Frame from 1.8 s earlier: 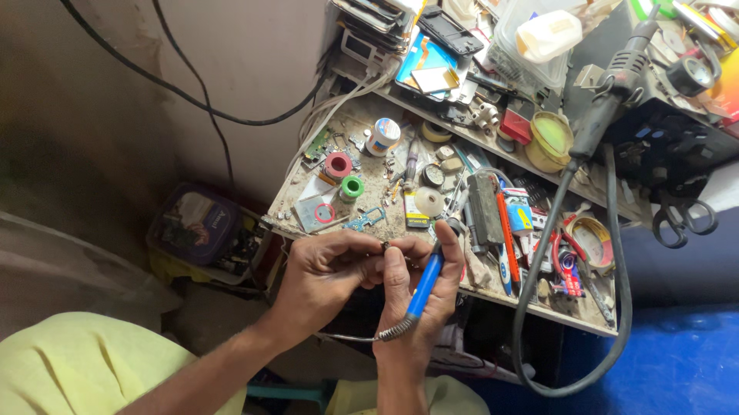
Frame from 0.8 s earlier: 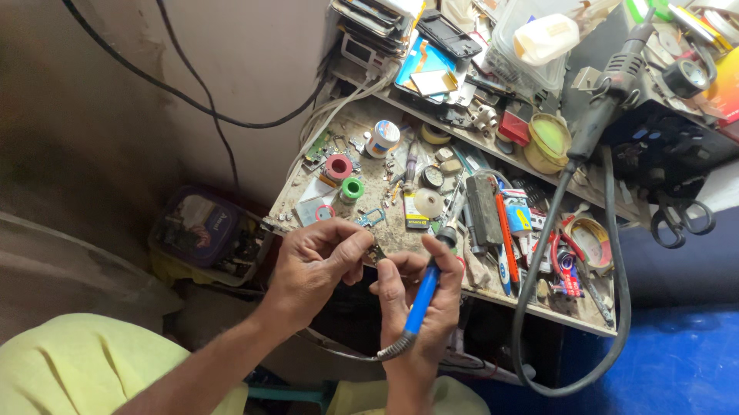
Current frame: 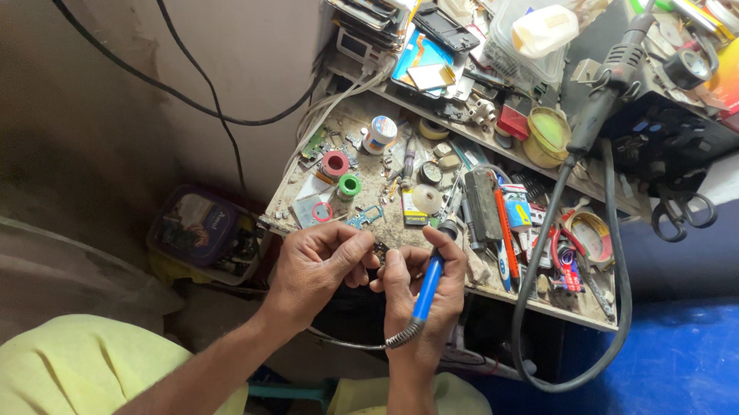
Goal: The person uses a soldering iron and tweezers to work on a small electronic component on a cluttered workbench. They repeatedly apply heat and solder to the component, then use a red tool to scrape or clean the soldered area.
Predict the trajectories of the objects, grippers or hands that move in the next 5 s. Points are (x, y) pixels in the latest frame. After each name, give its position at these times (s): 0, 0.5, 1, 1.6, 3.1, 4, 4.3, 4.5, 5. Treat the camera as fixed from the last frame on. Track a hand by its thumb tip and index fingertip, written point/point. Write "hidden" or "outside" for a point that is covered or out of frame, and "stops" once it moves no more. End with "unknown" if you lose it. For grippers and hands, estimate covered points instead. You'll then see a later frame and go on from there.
blue-handled soldering iron: (432, 277) (430, 279) (434, 277) (436, 279) (313, 249) (288, 247) (284, 249) (283, 250) (279, 246)
small circuit board: (380, 251) (378, 251) (376, 245) (379, 254) (260, 209) (266, 209) stops
left hand: (363, 239)/(369, 252) (364, 239)/(367, 250) (352, 235)/(350, 224) (350, 269)/(370, 242) (252, 220)/(257, 223) (259, 214)/(260, 217) (257, 213)/(262, 216) (255, 210)/(263, 217) (250, 213)/(256, 218)
right hand: (392, 255)/(424, 232) (388, 258)/(425, 233) (392, 256)/(425, 230) (392, 257)/(428, 231) (287, 234)/(289, 219) (276, 232)/(267, 219) (277, 230)/(270, 220) (272, 228)/(271, 217) (261, 225)/(264, 213)

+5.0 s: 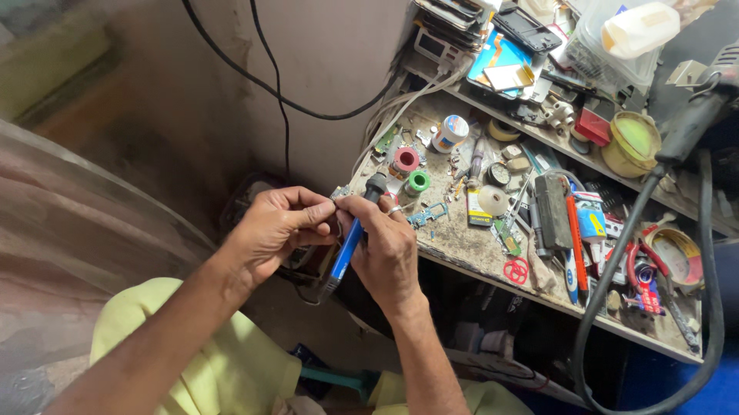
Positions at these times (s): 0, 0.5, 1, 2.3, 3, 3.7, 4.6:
blue-handled soldering iron: (353, 234) (357, 228) (361, 227) (578, 342) (600, 286) (608, 275) (597, 263)
red utility knife: (576, 242) (576, 242) (576, 242) (576, 242) (583, 242) (570, 214) (550, 210)
right hand: (338, 212)/(343, 200) (335, 212)/(346, 200) (341, 212)/(354, 193) (526, 365)/(555, 348) (575, 277)/(604, 264) (584, 244)/(599, 237) (572, 234)/(594, 225)

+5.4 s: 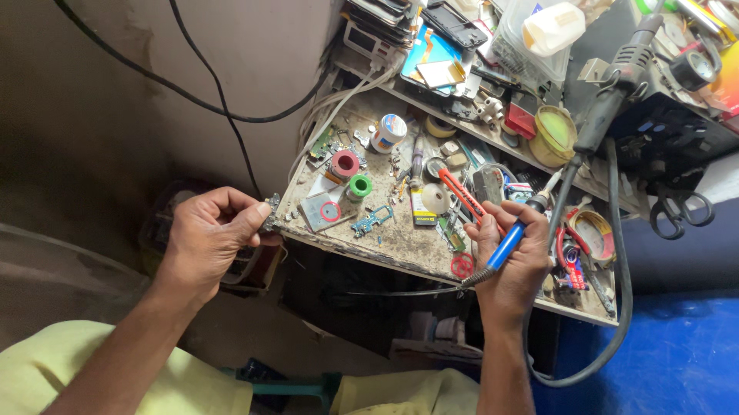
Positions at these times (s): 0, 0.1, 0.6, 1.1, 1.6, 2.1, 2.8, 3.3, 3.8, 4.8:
blue-handled soldering iron: (514, 236) (516, 236) (524, 237) (511, 236) (508, 234) (512, 238) (523, 245) (522, 262) (404, 321) (392, 315)
red utility knife: (466, 198) (467, 198) (470, 197) (463, 195) (458, 196) (459, 193) (465, 192) (461, 206) (338, 264) (322, 266)
right hand: (487, 217)/(505, 205) (489, 217)/(507, 206) (495, 217)/(516, 208) (485, 215)/(501, 206) (482, 213)/(497, 204) (487, 216)/(505, 207) (495, 223)/(517, 212) (492, 241)/(515, 227) (376, 300)/(390, 290) (364, 296)/(375, 285)

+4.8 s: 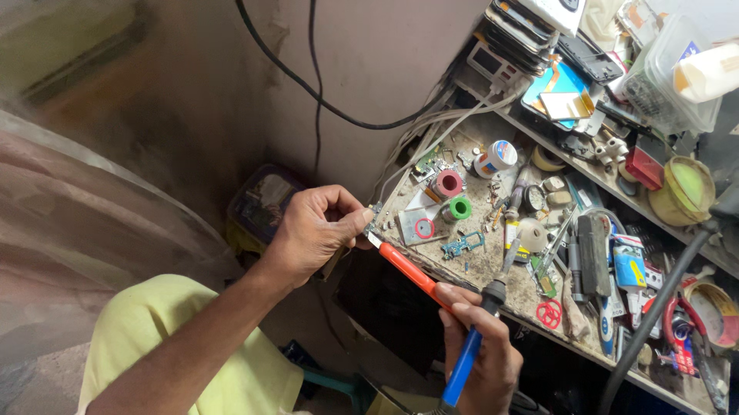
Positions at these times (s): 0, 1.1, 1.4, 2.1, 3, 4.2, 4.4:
blue-handled soldering iron: (473, 340) (616, 346) (621, 301) (631, 296) (490, 333) (532, 345) (503, 342)
red utility knife: (413, 273) (572, 266) (574, 249) (569, 240) (426, 269) (462, 271) (435, 274)
right hand: (444, 313)/(462, 306) (585, 308)/(614, 303) (594, 278)/(618, 270) (600, 274)/(624, 263) (458, 308)/(478, 301) (487, 316)/(514, 310) (468, 313)/(492, 307)

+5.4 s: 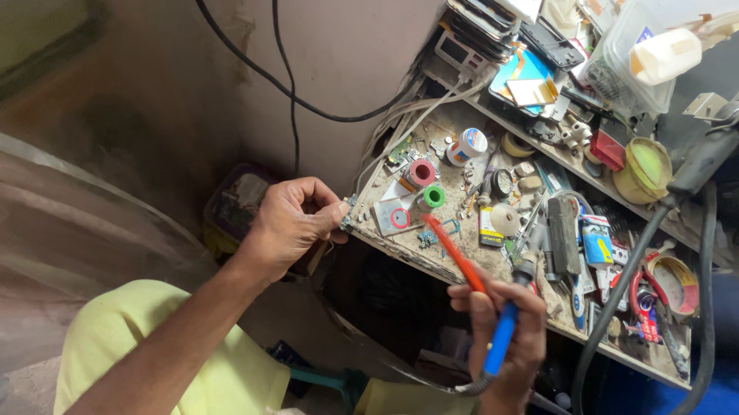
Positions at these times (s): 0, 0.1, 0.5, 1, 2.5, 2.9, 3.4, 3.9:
blue-handled soldering iron: (508, 320) (529, 328) (546, 342) (548, 339) (576, 263) (572, 262) (593, 272) (581, 264)
red utility knife: (455, 254) (484, 255) (502, 264) (509, 263) (532, 213) (530, 213) (542, 217) (533, 216)
right hand: (480, 296)/(498, 284) (502, 302)/(521, 292) (521, 313)/(543, 305) (525, 310)/(545, 303) (555, 241)/(568, 234) (551, 238)/(564, 232) (569, 247)/(586, 241) (556, 241)/(572, 234)

